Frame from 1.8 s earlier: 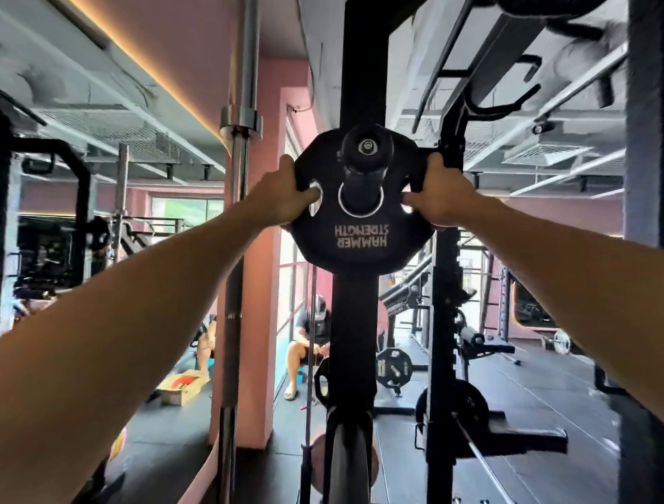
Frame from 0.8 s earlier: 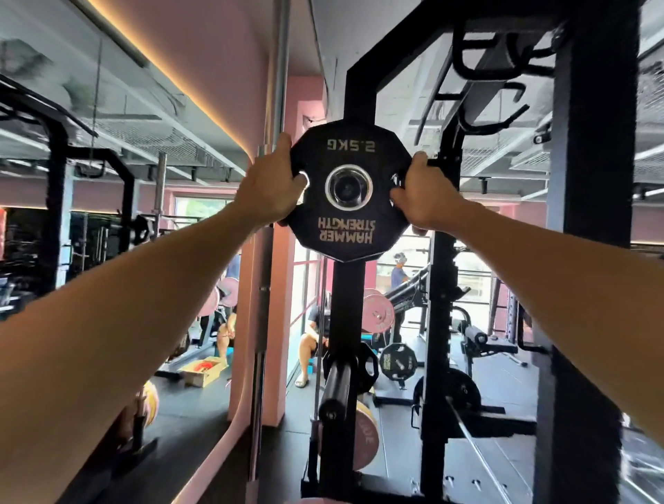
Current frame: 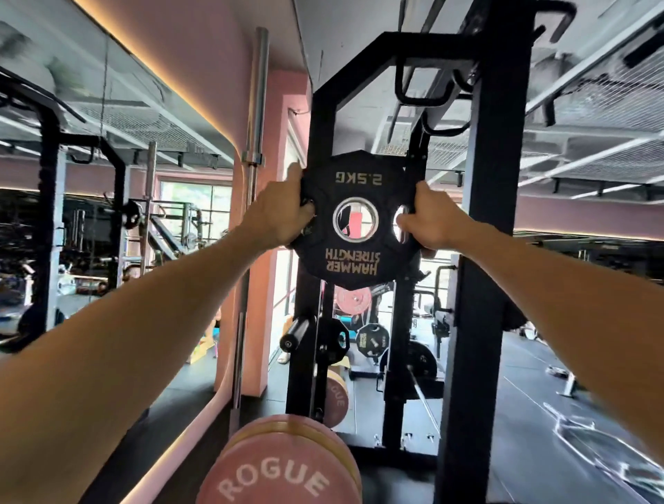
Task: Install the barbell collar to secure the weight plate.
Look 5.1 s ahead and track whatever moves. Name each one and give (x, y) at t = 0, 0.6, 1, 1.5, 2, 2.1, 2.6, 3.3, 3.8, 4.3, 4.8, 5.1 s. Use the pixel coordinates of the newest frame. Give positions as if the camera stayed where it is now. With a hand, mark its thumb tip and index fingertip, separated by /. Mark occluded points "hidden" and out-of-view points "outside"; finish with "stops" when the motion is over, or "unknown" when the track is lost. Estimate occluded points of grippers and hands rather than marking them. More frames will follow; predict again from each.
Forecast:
small black 2.5 kg Hammer Strength plate: (355, 219) (526, 252) (603, 272) (657, 413) outside outside outside outside outside outside outside outside
left hand: (312, 204)/(303, 188) (484, 237)/(478, 223) (565, 260)/(552, 246) (612, 401)/(602, 387) outside outside outside outside outside outside outside outside
right hand: (402, 217)/(415, 205) (572, 249)/(581, 238) (644, 269)/(647, 259) outside outside outside outside outside outside outside outside outside

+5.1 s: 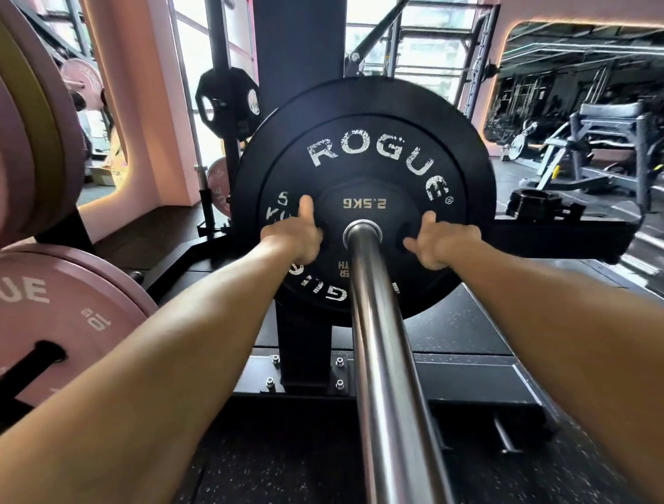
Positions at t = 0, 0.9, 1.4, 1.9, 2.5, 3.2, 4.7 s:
black barbell collar: (535, 204) (535, 204) (535, 204) (550, 202) (583, 191) outside (421, 487)
left hand: (314, 229)/(300, 204) (599, 274)/(524, 216) (557, 191)/(541, 170) (542, 213)/(538, 202) (557, 204)/(562, 198) unknown
right hand: (409, 234)/(422, 230) outside (623, 214)/(630, 200) (568, 209)/(562, 207) (602, 199)/(605, 198) outside (513, 453)/outside

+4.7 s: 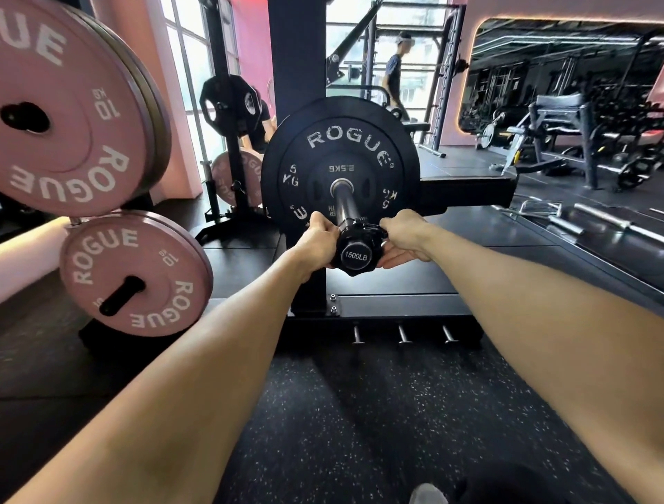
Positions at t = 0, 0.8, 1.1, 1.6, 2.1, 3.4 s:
black barbell collar: (358, 247) (345, 193) stops
left hand: (332, 224)/(331, 229) (329, 186)/(324, 191) (329, 180)/(323, 186) (330, 181)/(334, 193) (332, 183)/(336, 191) (336, 170)/(341, 195)
right hand: (384, 228)/(375, 248) (360, 190)/(359, 204) (358, 184)/(356, 197) (360, 179)/(361, 193) (354, 154)/(356, 176) (356, 192)/(354, 202)

